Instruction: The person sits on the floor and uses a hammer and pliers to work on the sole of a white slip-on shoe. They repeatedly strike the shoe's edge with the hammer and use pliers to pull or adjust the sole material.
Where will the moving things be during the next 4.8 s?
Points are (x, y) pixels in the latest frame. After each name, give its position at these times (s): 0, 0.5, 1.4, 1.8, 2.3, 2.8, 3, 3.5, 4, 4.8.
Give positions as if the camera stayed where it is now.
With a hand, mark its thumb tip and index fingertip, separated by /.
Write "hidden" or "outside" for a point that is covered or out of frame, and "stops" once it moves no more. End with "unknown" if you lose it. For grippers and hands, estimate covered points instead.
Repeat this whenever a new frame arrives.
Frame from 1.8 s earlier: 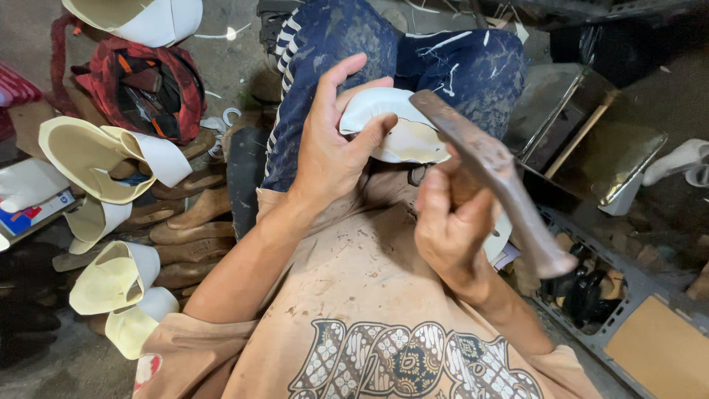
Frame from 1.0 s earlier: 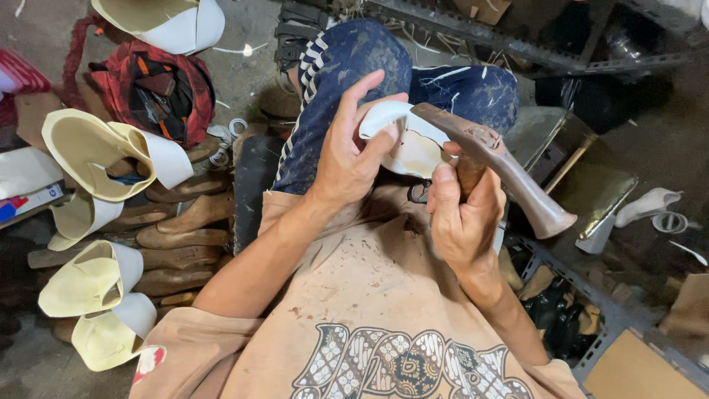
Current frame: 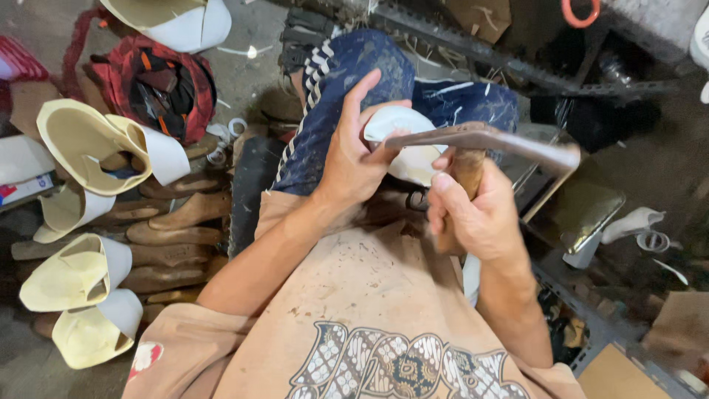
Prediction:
white slip-on shoe on wooden last: (408, 150) (415, 151) (418, 148) (420, 145) (412, 146) (415, 146) (399, 143) (453, 178) (453, 169) (461, 180)
cobbler's hammer with wooden handle: (472, 150) (469, 157) (531, 192) (590, 212) (467, 162) (536, 178) (440, 151) (547, 184) (553, 207) (541, 181)
left hand: (404, 139)/(378, 80) (411, 130)/(380, 75) (408, 135)/(382, 73) (407, 152)/(382, 74) (403, 152)/(380, 73) (405, 153)/(384, 75) (407, 149)/(380, 76) (459, 207)/(473, 111) (457, 188)/(454, 102) (463, 213)/(482, 162)
right hand: (437, 179)/(442, 167) (443, 165)/(446, 155) (441, 177)/(442, 173) (508, 186)/(489, 173) (448, 173)/(448, 161) (490, 169)/(473, 172) (429, 159)/(435, 140) (524, 187)/(526, 171) (534, 213)/(528, 189) (527, 180)/(507, 188)

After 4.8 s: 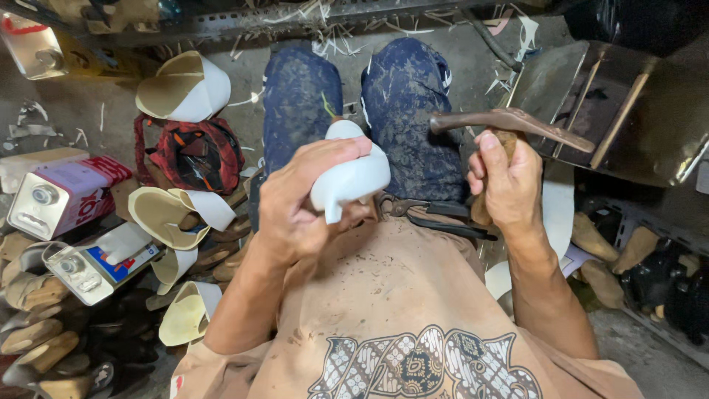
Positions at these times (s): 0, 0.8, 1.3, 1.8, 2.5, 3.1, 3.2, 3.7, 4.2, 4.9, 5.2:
white slip-on shoe on wooden last: (351, 174) (368, 129) (351, 134) (320, 127) (340, 158) (338, 138) (339, 134) (343, 137) (354, 133) (378, 137) (378, 138)
cobbler's hammer with wooden handle: (507, 129) (545, 113) hidden hidden hidden hidden hidden hidden hidden hidden hidden
black-handled lasting pliers: (430, 215) (430, 215) (430, 215) (430, 215) (444, 214) (445, 175) (444, 171) (416, 173) (398, 154) (415, 178) (413, 181)
left hand: (370, 205)/(363, 150) (367, 157)/(353, 126) (338, 158)/(325, 129) (279, 115)/(337, 100) (295, 138)/(359, 129) (336, 109)/(307, 107) (338, 104)/(312, 104) (309, 112)/(313, 118) (334, 123)/(334, 132) (380, 154)/(385, 101) (377, 157)/(386, 105)
right hand: (488, 135)/(474, 149) (523, 122)/(515, 119) unknown

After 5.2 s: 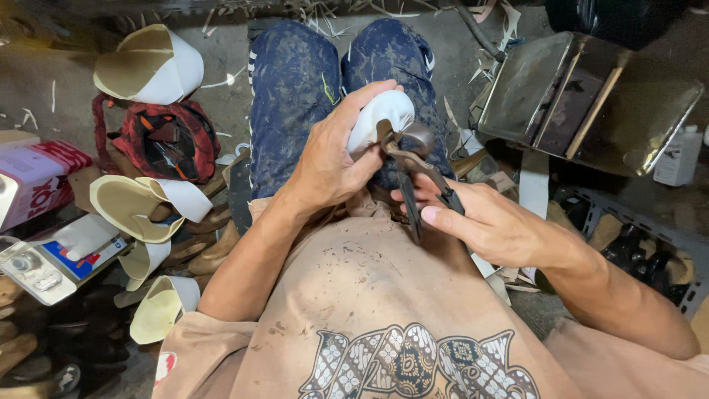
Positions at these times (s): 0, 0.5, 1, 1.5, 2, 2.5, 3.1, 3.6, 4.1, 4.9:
white slip-on shoe on wooden last: (379, 122) (346, 123) (348, 119) (364, 119) (388, 145) (375, 131) (366, 130) (385, 137) (356, 110) (360, 123)
black-handled lasting pliers: (415, 168) (421, 200) (405, 206) (399, 174) (443, 204) (417, 175) (409, 173) (426, 184) (394, 150) (392, 161)
left hand: (376, 143)/(389, 86) (334, 115)/(344, 63) (320, 100)/(326, 34) (372, 142)/(373, 78) (374, 180)/(401, 122) (373, 165)/(389, 106) (368, 155)/(380, 102) (372, 167)/(396, 111) (358, 142)/(366, 75) (358, 153)/(371, 95)
right hand: (425, 211)/(398, 187) (433, 226)/(404, 214) (419, 233)/(394, 230) (408, 208)/(378, 186) (454, 233)/(412, 229) (424, 208)/(414, 185) (412, 192)/(408, 192) (429, 215)/(413, 210) (393, 175)/(395, 186) (398, 186)/(397, 182)

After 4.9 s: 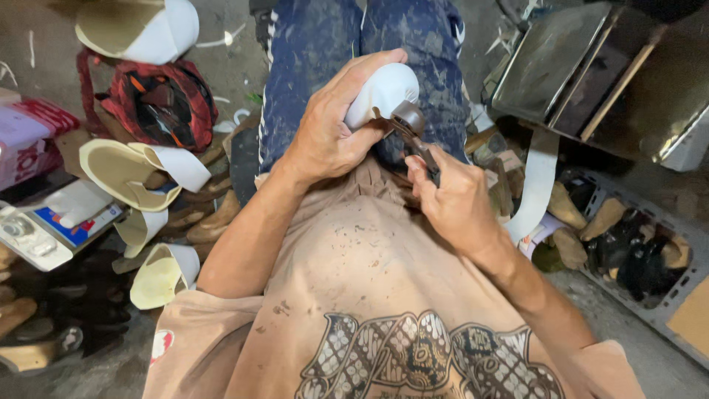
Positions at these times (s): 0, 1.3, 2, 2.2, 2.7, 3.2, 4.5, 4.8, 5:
white slip-on shoe on wooden last: (383, 95) (327, 57) (340, 50) (335, 42) (357, 23) (368, 16) (376, 95) (365, 74) (367, 75)
black-handled lasting pliers: (414, 140) (443, 150) (417, 76) (406, 66) (419, 58) (417, 65) (435, 199) stops
left hand: (377, 129)/(399, 64) (295, 50)/outside (320, 56)/outside (315, 48)/outside (334, 13)/outside (356, 9)/outside (390, 62)/outside (377, 63)/outside (377, 68)/outside
right hand: (418, 166)/(416, 162) (438, 186)/(411, 160) (439, 123)/(399, 90) (434, 110)/(423, 94) (438, 95)/(425, 77) (438, 68)/(427, 57) unknown

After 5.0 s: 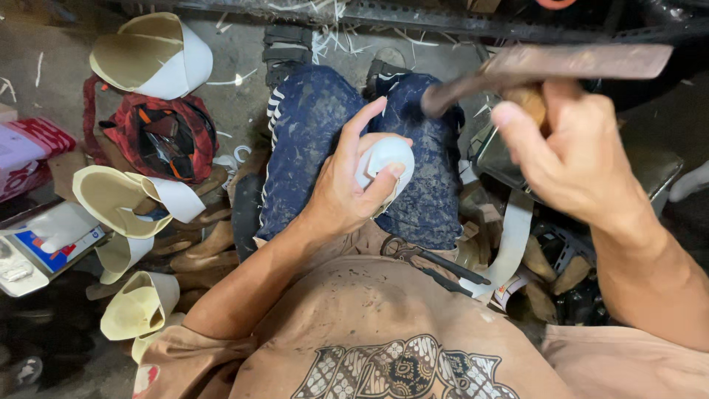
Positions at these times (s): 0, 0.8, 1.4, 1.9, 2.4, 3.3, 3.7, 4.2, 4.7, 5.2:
white slip-on shoe on wooden last: (385, 172) (363, 200) (357, 205) (345, 207) (352, 205) (354, 195) (357, 200) (348, 209) (402, 245) (398, 233)
cobbler's hammer with wooden handle: (537, 75) (502, 180) (420, 207) (390, 204) (399, 201) (395, 206) (535, 258) (451, 176) (548, 250) (519, 290)
left hand: (395, 168)/(379, 102) (332, 183)/(295, 129) (343, 189)/(302, 135) (334, 197)/(302, 140) (341, 189)/(297, 140) (346, 179)/(295, 128) (346, 180)/(293, 125) (344, 204)/(294, 127) (415, 262)/(397, 192) (425, 252)/(403, 184)
right hand: (517, 95)/(536, 113) (476, 218)/(461, 190) (395, 234)/(404, 205) (374, 225)/(381, 203) (380, 222)/(384, 221) (378, 232)/(386, 210) (426, 211)/(412, 238) (422, 193)/(414, 188) (517, 260)/(520, 235) (487, 298)/(480, 263)

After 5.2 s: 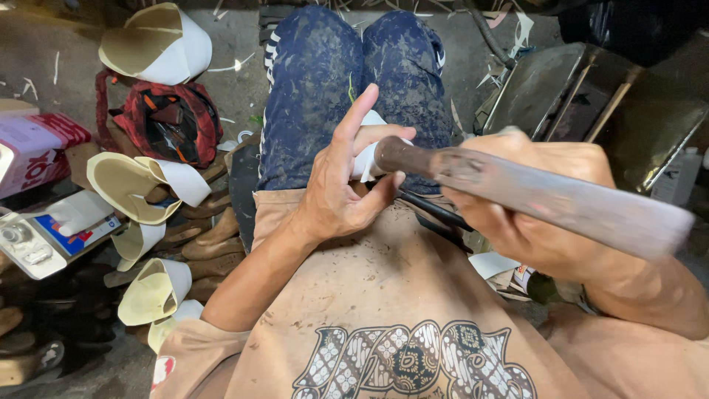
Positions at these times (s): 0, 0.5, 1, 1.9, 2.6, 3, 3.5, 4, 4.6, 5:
white slip-on shoe on wooden last: (369, 151) (369, 149) (369, 144) (389, 109) (329, 118) (346, 115) (346, 110) (345, 114) (353, 105) (359, 107)
cobbler's hammer with wooden handle: (487, 180) (530, 135) (546, 127) (552, 40) hidden hidden hidden hidden hidden hidden
black-handled lasting pliers: (432, 211) (432, 211) (432, 211) (432, 211) (432, 211) (432, 211) (432, 211) (432, 211) (440, 198) (445, 146)
left hand: (400, 173)/(368, 93) (387, 171)/(356, 87) (452, 185)/(465, 152) (385, 136)/(383, 105) (284, 100)/(349, 70) (293, 86)/(360, 78) (291, 85)/(361, 80) (310, 95)/(354, 84) (344, 85)/(312, 63) (334, 58)/(337, 63)
right hand: (453, 189)/(447, 160) (497, 151)/(493, 162) (525, 129)/(514, 142) (522, 61)/(520, 96) unknown

